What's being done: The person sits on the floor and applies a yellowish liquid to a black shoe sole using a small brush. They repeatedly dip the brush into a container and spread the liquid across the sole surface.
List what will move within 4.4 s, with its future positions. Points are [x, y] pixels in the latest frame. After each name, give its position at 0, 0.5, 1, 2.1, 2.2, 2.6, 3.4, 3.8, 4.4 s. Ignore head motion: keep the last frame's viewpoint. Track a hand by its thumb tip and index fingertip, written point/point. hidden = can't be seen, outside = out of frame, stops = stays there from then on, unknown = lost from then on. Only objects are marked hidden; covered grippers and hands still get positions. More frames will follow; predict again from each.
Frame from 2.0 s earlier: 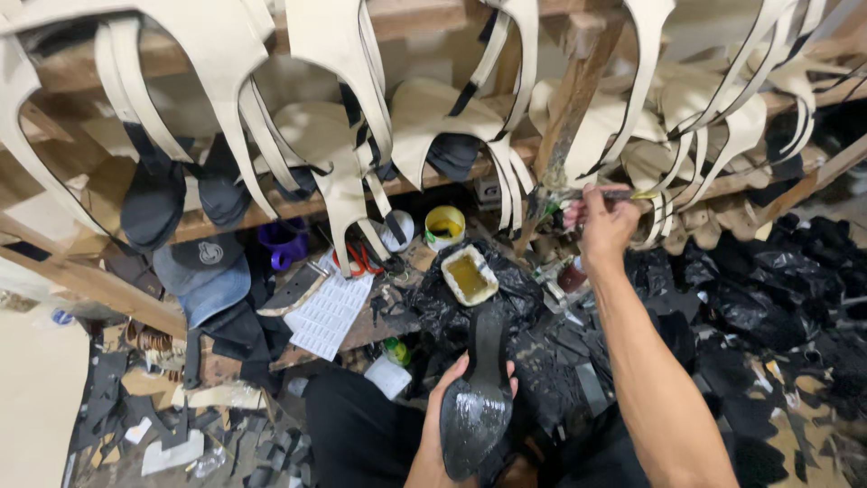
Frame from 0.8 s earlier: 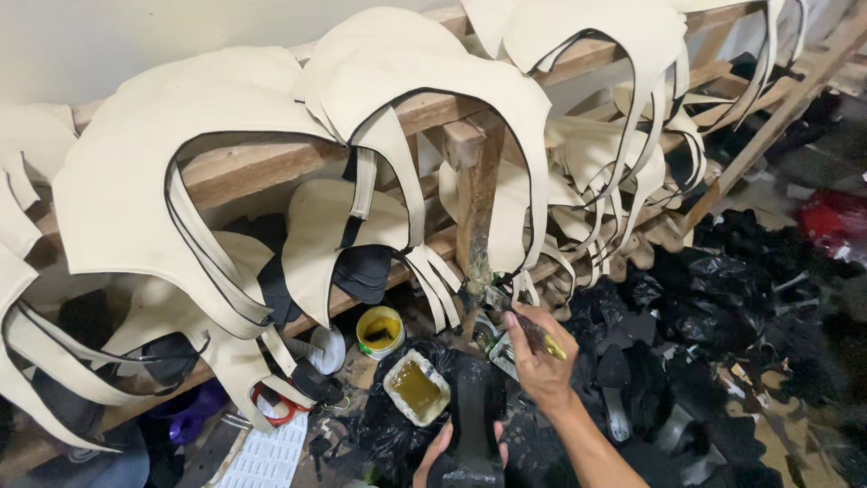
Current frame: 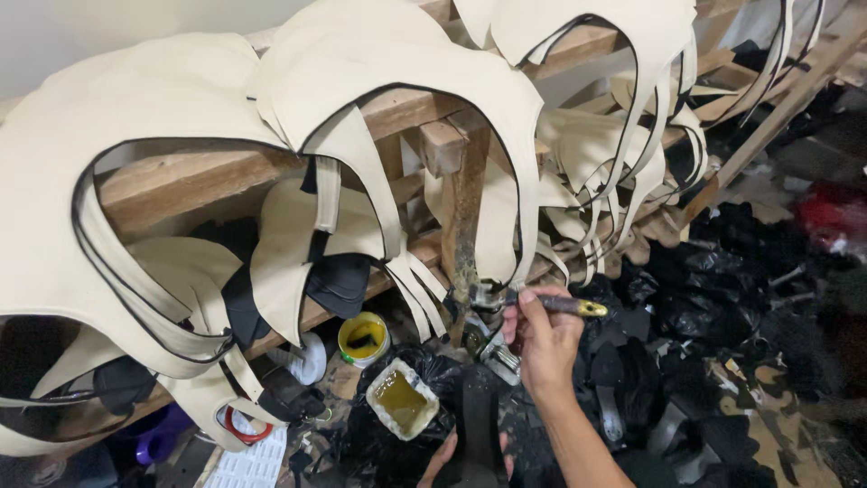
black shoe sole: [478, 454] [489, 443] hidden [478, 456] [479, 450] [477, 462] outside outside outside
small brush with yellow-tipped handle: [545, 302] [551, 317] [542, 311] [518, 314] [530, 312] [511, 336] [461, 362] [447, 359] [424, 368]
right hand: [525, 295]/[528, 295] [534, 313]/[538, 315] [523, 302]/[525, 301] [522, 303]/[520, 301] [516, 307]/[514, 306] [541, 332]/[525, 334] [452, 363]/[446, 354] [425, 373]/[423, 361] [414, 387]/[419, 374]

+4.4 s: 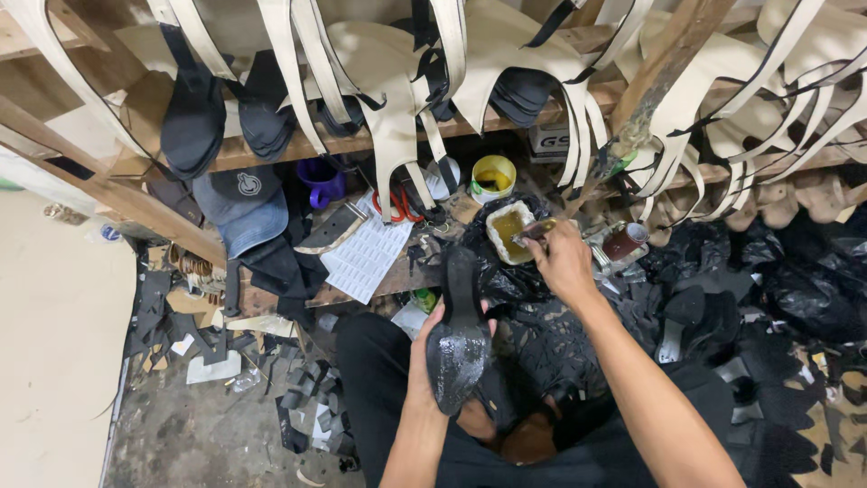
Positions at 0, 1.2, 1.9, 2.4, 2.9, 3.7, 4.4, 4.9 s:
black shoe sole: [459, 333] [496, 308] [525, 311] [515, 314] [533, 307] [522, 297] [524, 285] [532, 302]
small brush with yellow-tipped handle: [542, 230] [600, 252] [616, 290] [577, 319] [612, 271] [570, 333] [569, 373] [633, 346]
left hand: [439, 306]/[459, 291] [479, 275]/[509, 275] [504, 270]/[534, 268] [502, 273]/[529, 274] [517, 268]/[535, 266] [502, 259]/[533, 275] [509, 249]/[545, 259] [519, 262]/[554, 251]
right hand: [527, 242]/[534, 234] [565, 266]/[561, 252] [575, 301]/[572, 280] [555, 322]/[556, 305] [584, 288]/[582, 274] [545, 342]/[544, 321] [552, 365]/[557, 346] [596, 350]/[594, 334]

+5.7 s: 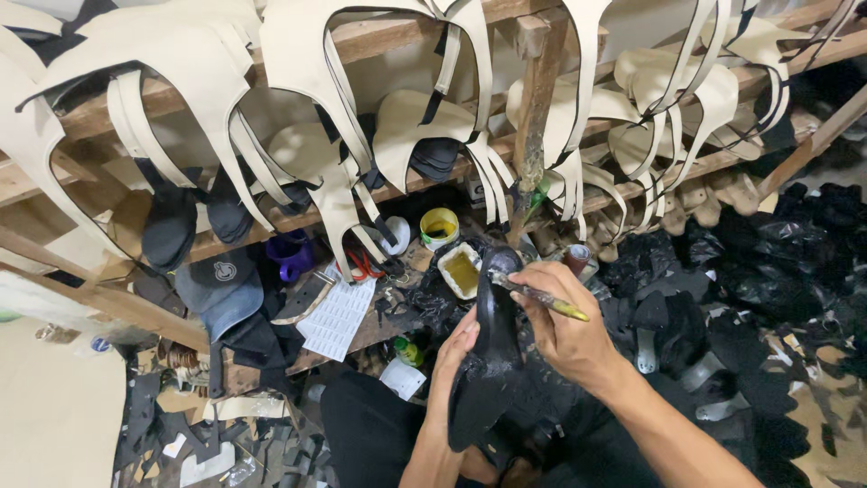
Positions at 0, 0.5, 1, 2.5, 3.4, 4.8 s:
black shoe sole: [490, 352] [483, 361] [486, 371] [457, 367] [473, 374] [480, 369]
small brush with yellow-tipped handle: [538, 296] [521, 329] [542, 302] [514, 400] [530, 315] [546, 278]
left hand: [475, 327]/[495, 298] [461, 338]/[479, 310] [467, 346]/[488, 318] [439, 343]/[457, 315] [450, 354]/[472, 320] [454, 348]/[479, 316]
right hand: [521, 292]/[520, 273] [505, 326]/[499, 307] [521, 294]/[522, 278] [485, 400]/[479, 380] [504, 323]/[500, 309] [515, 280]/[517, 264]

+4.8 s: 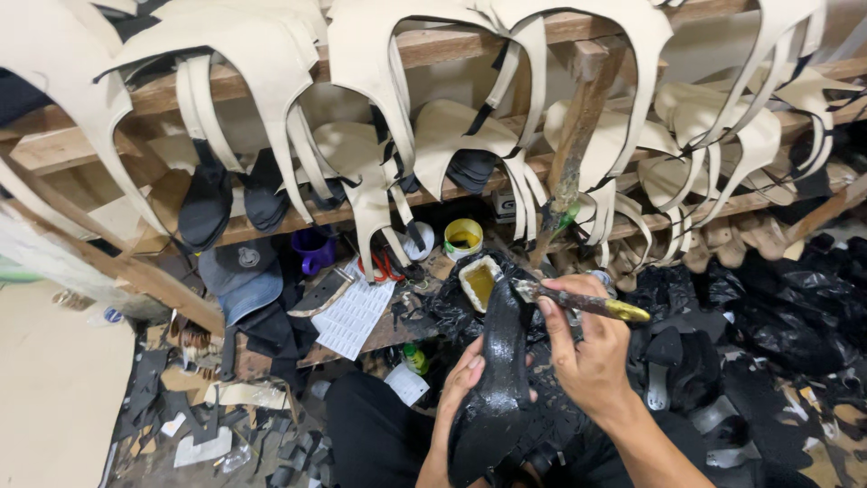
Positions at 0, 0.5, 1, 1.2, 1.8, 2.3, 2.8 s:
black shoe sole: [499, 385] [496, 387] [492, 387] [487, 387] [487, 409] [489, 435] [485, 439]
small brush with yellow-tipped handle: [580, 301] [575, 307] [556, 335] [531, 351] [526, 376] [536, 391] [533, 394]
left hand: [475, 360]/[500, 331] [477, 362]/[501, 332] [475, 364]/[498, 334] [474, 366]/[494, 334] [469, 381]/[493, 356] [471, 405]/[492, 380] [471, 412]/[489, 388]
right hand: [548, 299]/[552, 284] [541, 302]/[548, 286] [525, 324]/[524, 306] [520, 338]/[515, 317] [513, 367]/[509, 347] [514, 384]/[512, 366] [514, 390]/[506, 368]

